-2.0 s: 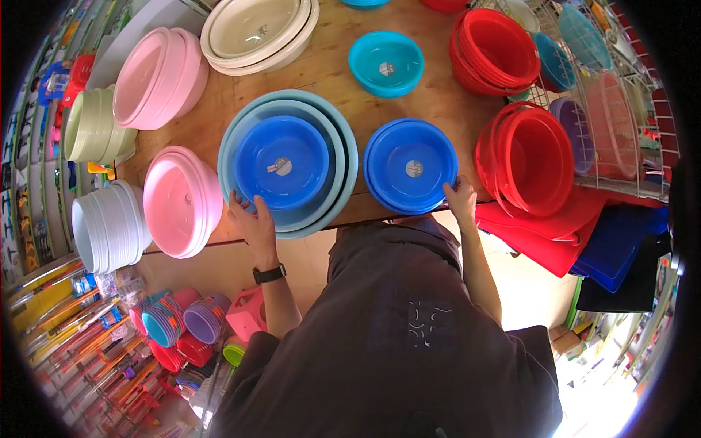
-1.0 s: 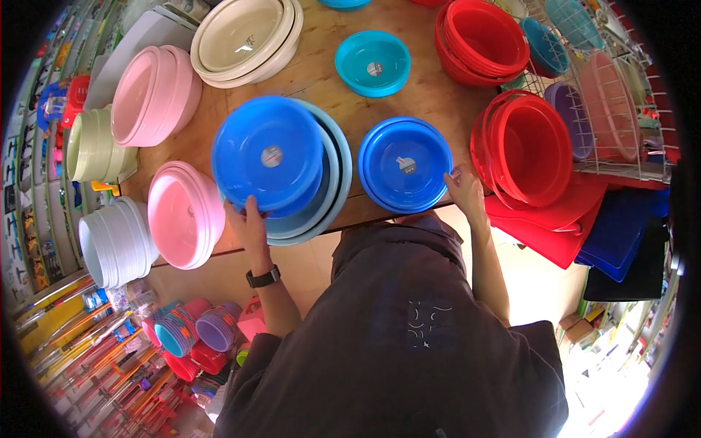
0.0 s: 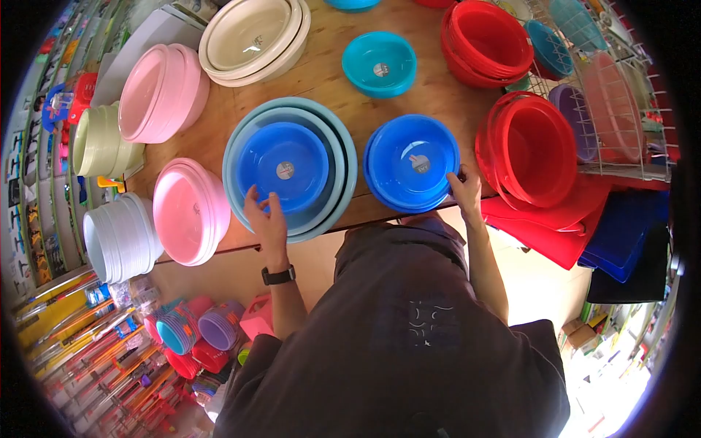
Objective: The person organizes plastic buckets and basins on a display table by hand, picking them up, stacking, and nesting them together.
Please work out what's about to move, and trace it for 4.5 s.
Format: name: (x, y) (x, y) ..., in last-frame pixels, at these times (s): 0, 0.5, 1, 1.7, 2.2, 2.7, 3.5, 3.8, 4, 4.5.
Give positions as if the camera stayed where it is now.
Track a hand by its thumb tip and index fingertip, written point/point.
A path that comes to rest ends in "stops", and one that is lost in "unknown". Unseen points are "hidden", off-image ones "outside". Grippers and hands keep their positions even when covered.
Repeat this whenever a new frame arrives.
blue plastic basin: (415, 160) (352, 150) (272, 166) (281, 167) hidden hidden hidden hidden hidden hidden
blue plastic basin: hidden (421, 165) (414, 163) (394, 150) (274, 153) (280, 162) (273, 166) hidden hidden hidden
blue plastic basin: hidden hidden hidden hidden (410, 164) (409, 165) (363, 146) (287, 154) (275, 162) (276, 165)
left hand: (273, 193)/(252, 186) (312, 184)/(302, 172) (257, 199)/(246, 194) (325, 188)/(321, 177) (254, 193)/(250, 187) (256, 203)/(250, 198) (317, 184)/(303, 169) (259, 199)/(254, 192) (247, 204)/(240, 198) (245, 203)/(244, 200)
right hand: (449, 175)/(452, 176) (442, 164)/(440, 165) (442, 183)/(457, 177) (440, 173)/(442, 166) (449, 179)/(459, 170) (446, 178)/(455, 174) (428, 173)/(422, 165) (440, 168)/(432, 171) (440, 168)/(433, 170) (427, 165)/(421, 168)

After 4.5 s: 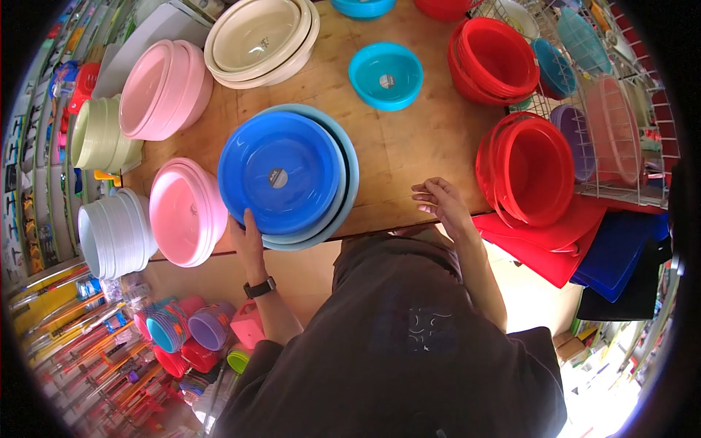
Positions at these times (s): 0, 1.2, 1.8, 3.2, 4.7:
small teal plastic basin: (386, 76) (386, 76) (404, 87) (418, 181) hidden
small teal plastic basin: hidden hidden hidden (380, 75) (420, 179)
left hand: (246, 210)/(244, 206) (247, 253)/(239, 248) (258, 226)/(260, 221) (385, 106)/(382, 100) (415, 166)/(409, 157)
right hand: (429, 182)/(423, 185) (411, 89)/(417, 94) (439, 111)/(432, 115) (443, 204)/(445, 205) (439, 200)/(441, 202)

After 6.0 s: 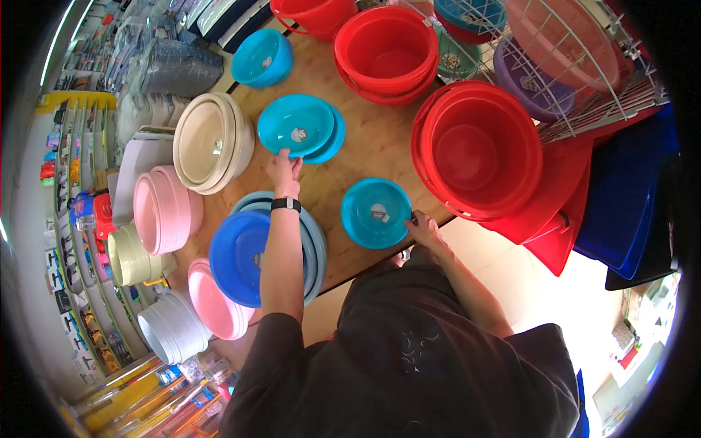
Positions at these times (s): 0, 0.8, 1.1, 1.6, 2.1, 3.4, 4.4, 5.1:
small teal plastic basin: (296, 126) (372, 214) (375, 212) (375, 212) (375, 212) hidden hidden hidden
small teal plastic basin: (321, 137) (321, 137) (321, 137) (311, 130) (311, 129) (374, 213) stops
left hand: (287, 147)/(285, 150) (346, 233)/(338, 228) (355, 233)/(336, 219) (327, 160)/(321, 152) (327, 155)/(321, 152) (386, 251)/(383, 240) (331, 155)/(326, 150) (328, 153)/(320, 146)
right hand: (406, 221)/(413, 217) (418, 204)/(415, 207) (405, 218)/(411, 209) (405, 221)/(411, 213) (408, 224)/(412, 217) (417, 214)/(413, 220) (402, 223)/(412, 225) (402, 225)/(412, 224)

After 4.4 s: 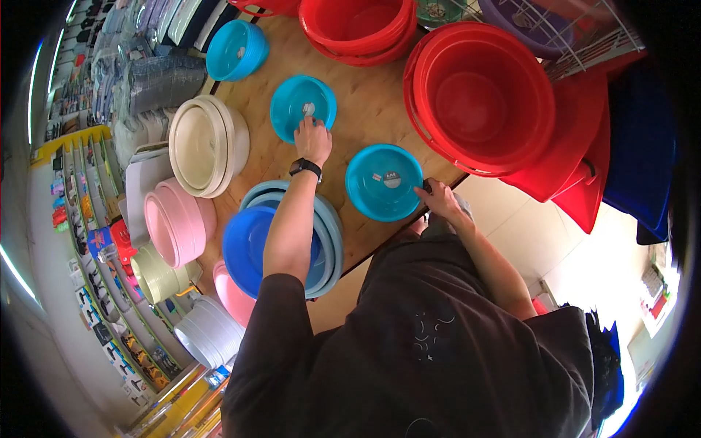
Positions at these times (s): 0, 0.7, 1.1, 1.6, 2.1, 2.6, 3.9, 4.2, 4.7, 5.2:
small teal plastic basin: (302, 108) (300, 110) (300, 114) (381, 181) (390, 186) (390, 186) (390, 186) hidden hidden hidden
small teal plastic basin: hidden hidden hidden (302, 112) (302, 112) (304, 109) (370, 175) (382, 183) stops
left hand: (326, 130)/(320, 127) (321, 129)/(312, 124) (321, 139)/(308, 137) (398, 221)/(398, 212) (361, 174)/(352, 168) (326, 134)/(319, 130) (390, 215)/(388, 211) (409, 221)/(400, 209) (342, 141)/(333, 134) (330, 128)/(322, 124)

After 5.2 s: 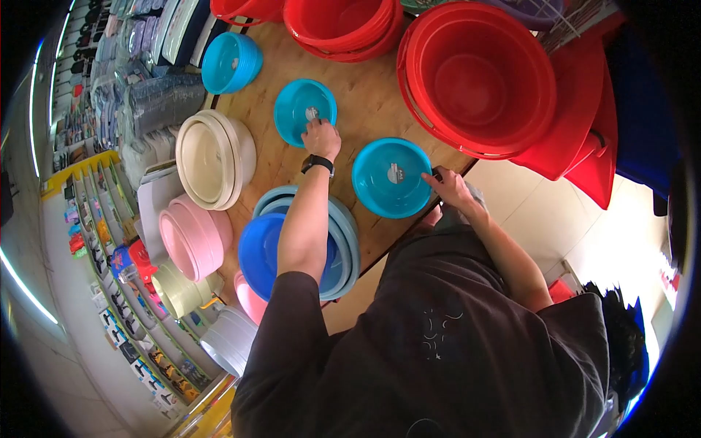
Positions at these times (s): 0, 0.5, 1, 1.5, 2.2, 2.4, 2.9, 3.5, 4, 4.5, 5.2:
small teal plastic basin: (305, 113) (300, 113) (326, 138) (387, 179) (393, 179) (393, 179) (393, 179) (393, 179) hidden hidden hidden
small teal plastic basin: hidden hidden (301, 117) (301, 117) (301, 117) (306, 112) (303, 114) (362, 160) (391, 178) stops
left hand: (333, 128)/(324, 125) (320, 122)/(311, 119) (336, 169)/(327, 164) (406, 218)/(403, 208) (336, 131)/(327, 124) (333, 133)/(326, 128) (323, 126)/(314, 120) (379, 204)/(376, 198) (398, 209)/(389, 201) (329, 133)/(319, 126) (304, 137)/(296, 138)
right hand: (423, 175)/(434, 175) (424, 175)/(435, 175) (429, 168)/(435, 172) (436, 163)/(436, 167) (421, 175)/(432, 170) (422, 178)/(432, 171) (422, 173)/(433, 173) (423, 172)/(434, 173) (436, 164)/(434, 167) (429, 167)/(432, 169) (427, 162)/(432, 170)

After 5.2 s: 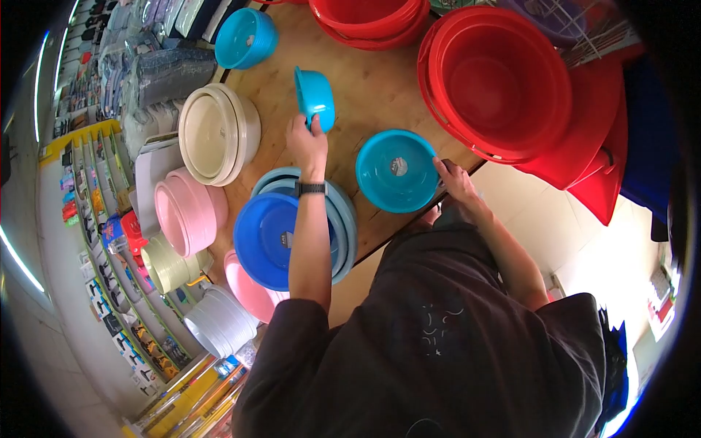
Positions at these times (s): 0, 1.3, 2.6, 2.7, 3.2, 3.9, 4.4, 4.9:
small teal plastic basin: (313, 101) (395, 173) (400, 170) stops
small turquoise plastic basin: (243, 37) (243, 37) (242, 39) (241, 39) (252, 40) (292, 84) (330, 95) (325, 100)
left hand: (315, 118)/(307, 118) (389, 214)/(383, 205) (305, 276)/(302, 275) (303, 276)/(300, 276) (301, 278)/(299, 277) (304, 279)/(304, 279) (308, 282)/(309, 282) (315, 279)/(323, 279)
right hand: (436, 158)/(438, 167) (430, 164)/(438, 147) (254, 53)/(254, 45) (252, 54)/(252, 46) (267, 56)/(267, 48) (324, 102)/(322, 92) (362, 118)/(356, 107) (343, 94)/(337, 80)

